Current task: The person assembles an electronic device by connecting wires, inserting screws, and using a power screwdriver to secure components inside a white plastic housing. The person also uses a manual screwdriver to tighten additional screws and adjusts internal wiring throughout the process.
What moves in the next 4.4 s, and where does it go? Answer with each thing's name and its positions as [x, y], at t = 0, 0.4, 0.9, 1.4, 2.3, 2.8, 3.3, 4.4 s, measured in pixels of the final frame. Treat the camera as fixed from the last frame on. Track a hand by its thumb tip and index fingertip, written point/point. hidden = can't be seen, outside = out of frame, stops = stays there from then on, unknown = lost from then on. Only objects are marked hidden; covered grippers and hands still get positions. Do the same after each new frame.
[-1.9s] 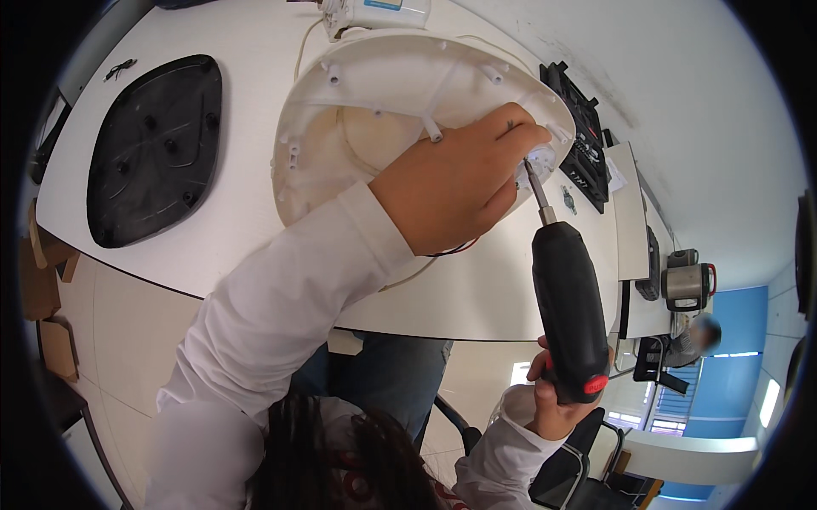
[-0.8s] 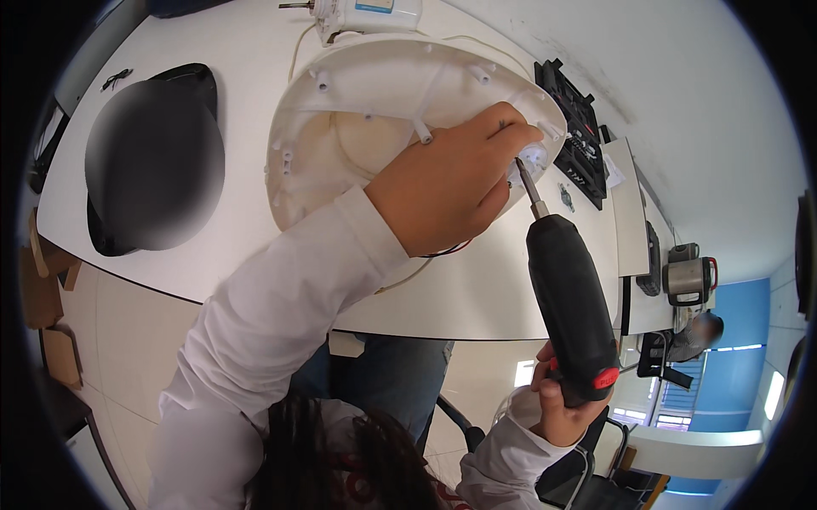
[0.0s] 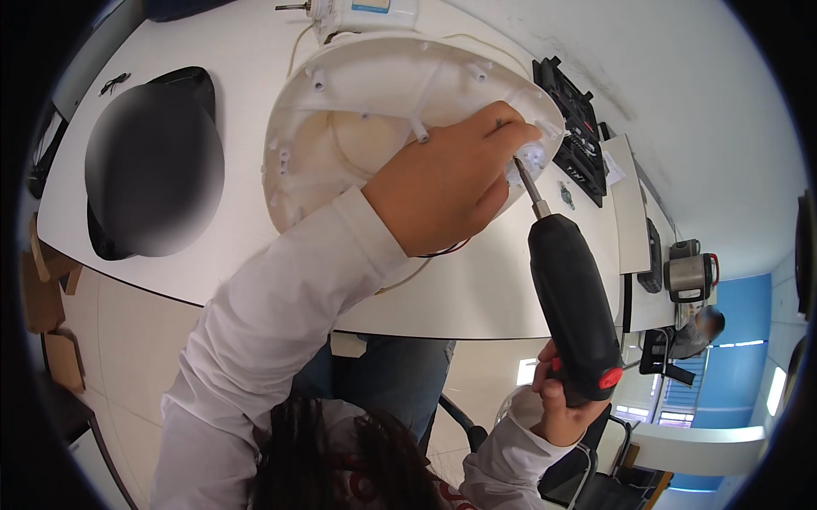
black and red cordless screwdriver: [572, 293] [562, 294] [558, 294] [558, 294] [599, 309] [563, 296] [564, 294] [606, 288]
white plastic housing with wiring: [400, 140] [403, 145] [403, 151] [403, 149] [422, 149] [413, 148] stops
small silver screw: hidden hidden [511, 160] [513, 159] [502, 159] [487, 161] [497, 158] hidden
left hand: [488, 167]/[533, 139] [495, 161]/[530, 141] [490, 165]/[518, 151] [491, 164]/[511, 157] [486, 159]/[495, 153] [462, 157]/[484, 155] [465, 152]/[493, 150] [550, 175]/[547, 174]
right hand: [536, 383]/[570, 334] [530, 384]/[563, 333] [527, 382]/[559, 332] [527, 383]/[560, 331] [587, 340]/[580, 320] [550, 328]/[549, 310] [554, 328]/[546, 310] [591, 298]/[591, 290]

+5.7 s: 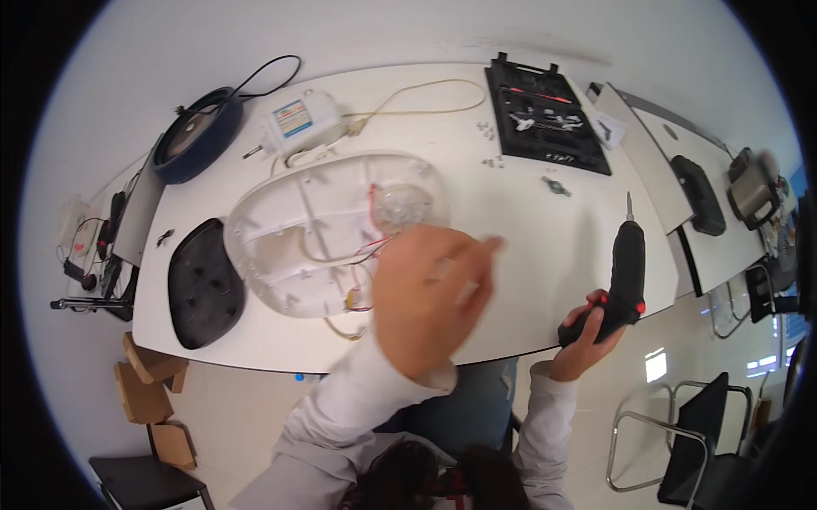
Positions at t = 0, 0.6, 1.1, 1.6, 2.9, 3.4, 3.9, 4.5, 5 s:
black and red cordless screwdriver: [625, 283] [496, 308] [478, 336] [476, 337] [515, 304] [524, 306] [529, 306] [541, 280] [548, 265]
left hand: [482, 259]/[498, 238] [402, 218]/[410, 150] [391, 228]/[390, 153] [386, 228]/[383, 155] [393, 221]/[399, 156] [388, 222]/[397, 157] [389, 223]/[398, 157] [398, 221]/[400, 155] [402, 216]/[404, 157]
right hand: [596, 304]/[608, 288] [471, 374]/[494, 330] [452, 401]/[482, 349] [452, 405]/[481, 351] [492, 388]/[516, 347] [526, 383]/[550, 337] [533, 377]/[547, 343] [544, 359]/[553, 312] [559, 336]/[571, 283]

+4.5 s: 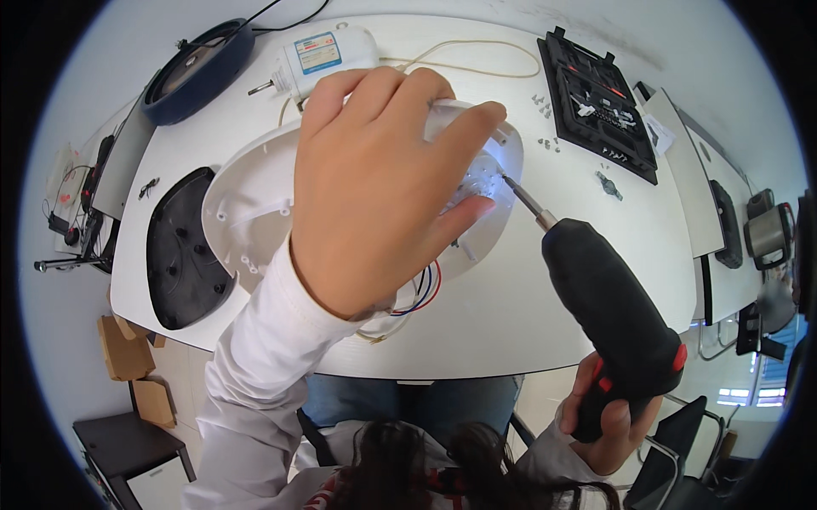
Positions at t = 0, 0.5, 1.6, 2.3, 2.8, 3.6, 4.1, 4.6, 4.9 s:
black and red cordless screwdriver: [611, 306] [624, 292] [626, 289] [623, 289] [622, 288] [595, 326] [539, 345] [489, 373] [480, 363]
white plastic housing with wiring: [368, 204] [365, 208] [357, 203] [355, 202] [357, 201] [358, 211] [371, 184] [376, 162] [383, 161]
left hand: [465, 206]/[496, 121] [466, 198]/[495, 124] [462, 199]/[490, 128] [461, 197]/[488, 126] [438, 162]/[470, 106] [457, 203]/[489, 116] [403, 208]/[404, 96] [393, 185]/[343, 58] [415, 180]/[351, 54]
right hand: [610, 402]/[608, 339] [634, 383]/[633, 311] [636, 377]/[631, 306] [636, 380]/[628, 305] [634, 378]/[630, 304] [578, 423]/[585, 337] [531, 405]/[554, 353] [500, 379]/[530, 349] [482, 397]/[514, 355]

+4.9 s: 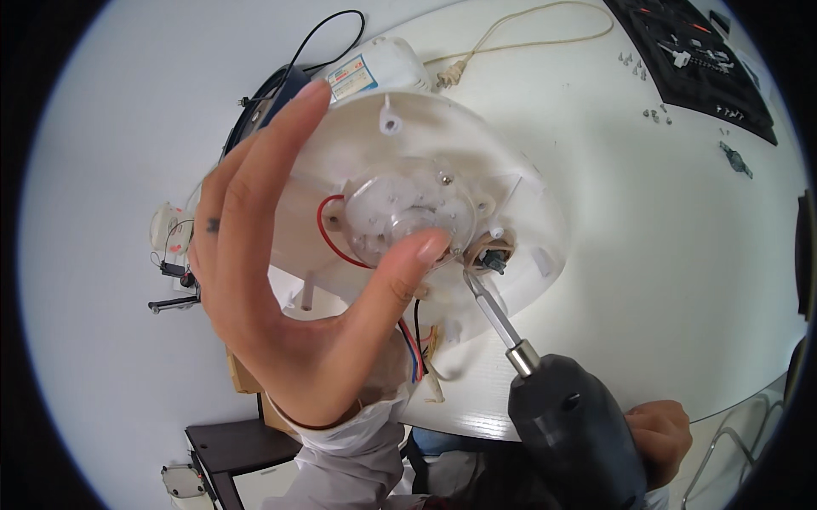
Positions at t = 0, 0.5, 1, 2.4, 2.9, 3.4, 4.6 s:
black and red cordless screwdriver: [574, 431] [570, 419] [581, 421] [572, 422] [572, 422] [573, 422] [598, 405]
white plastic housing with wiring: [389, 226] [419, 216] [419, 211] [424, 211] [427, 211] [421, 212] [395, 229]
left hand: [450, 237]/[301, 98] [524, 260]/[376, 68] [499, 233]/[347, 82] [476, 237]/[343, 85] [495, 245]/[356, 76] [466, 228]/[331, 97] [448, 232]/[383, 103]
right hand: [567, 470]/[616, 426] [586, 439]/[627, 431] [566, 432]/[622, 424] [576, 451]/[614, 422] [596, 434]/[618, 414] [569, 453]/[618, 425] [579, 445]/[642, 415]

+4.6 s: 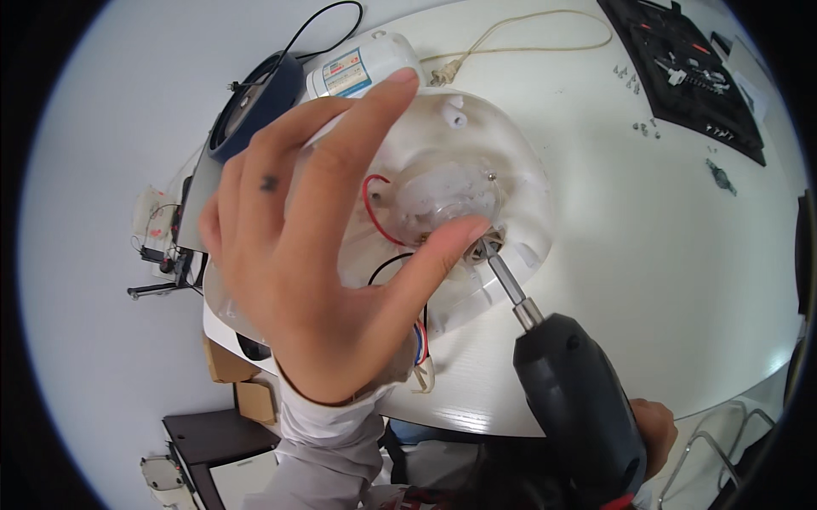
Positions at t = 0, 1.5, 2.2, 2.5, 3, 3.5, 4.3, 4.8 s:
black and red cordless screwdriver: [577, 402] [653, 320] [652, 321] [655, 319] [657, 320] [661, 324] [625, 282] [597, 306]
white plastic housing with wiring: [389, 223] [375, 247] stops
left hand: [438, 228]/[387, 99] [477, 164]/[413, 93] [479, 160]/[411, 94] [480, 160]/[412, 96] [481, 159]/[409, 100] [485, 159]/[409, 103] [481, 167]/[410, 97] [480, 165]/[409, 110]
right hand: [558, 439]/[620, 412] [623, 419]/[666, 362] [620, 419]/[662, 363] [625, 420]/[664, 362] [627, 421]/[665, 364] [626, 430]/[665, 365] [614, 348]/[642, 297] [530, 227]/[532, 197]

